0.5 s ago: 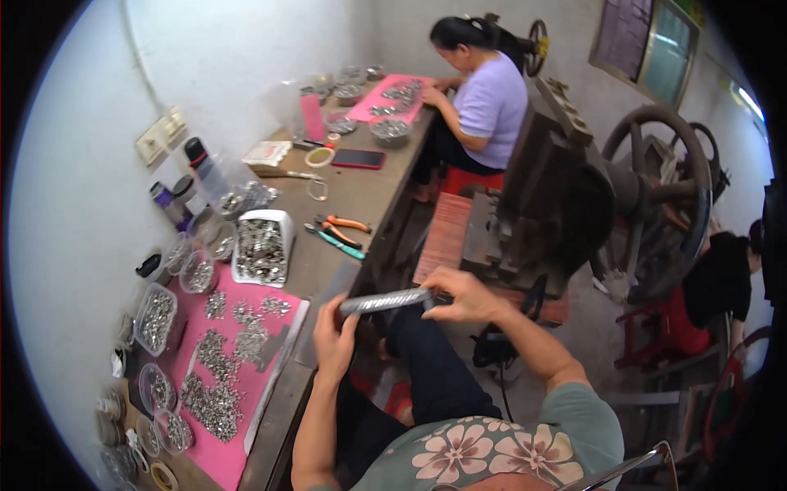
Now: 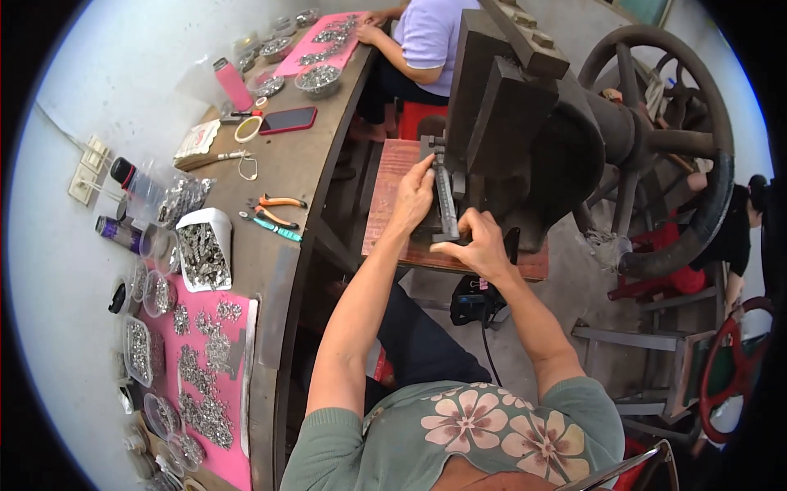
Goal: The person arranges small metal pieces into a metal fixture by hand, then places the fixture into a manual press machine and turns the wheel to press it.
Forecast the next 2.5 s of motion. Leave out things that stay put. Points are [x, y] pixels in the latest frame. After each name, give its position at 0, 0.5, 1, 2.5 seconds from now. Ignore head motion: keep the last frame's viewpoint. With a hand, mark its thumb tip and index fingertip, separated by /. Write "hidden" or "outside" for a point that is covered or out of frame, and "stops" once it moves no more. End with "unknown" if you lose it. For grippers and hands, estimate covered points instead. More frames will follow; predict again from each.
left hand: [431, 173]/[433, 157] [460, 241]/[436, 186] [473, 232]/[448, 177] [451, 181]/[451, 148]
right hand: [436, 249]/[465, 230] [651, 253]/[666, 256] [709, 156]/[707, 160] unknown

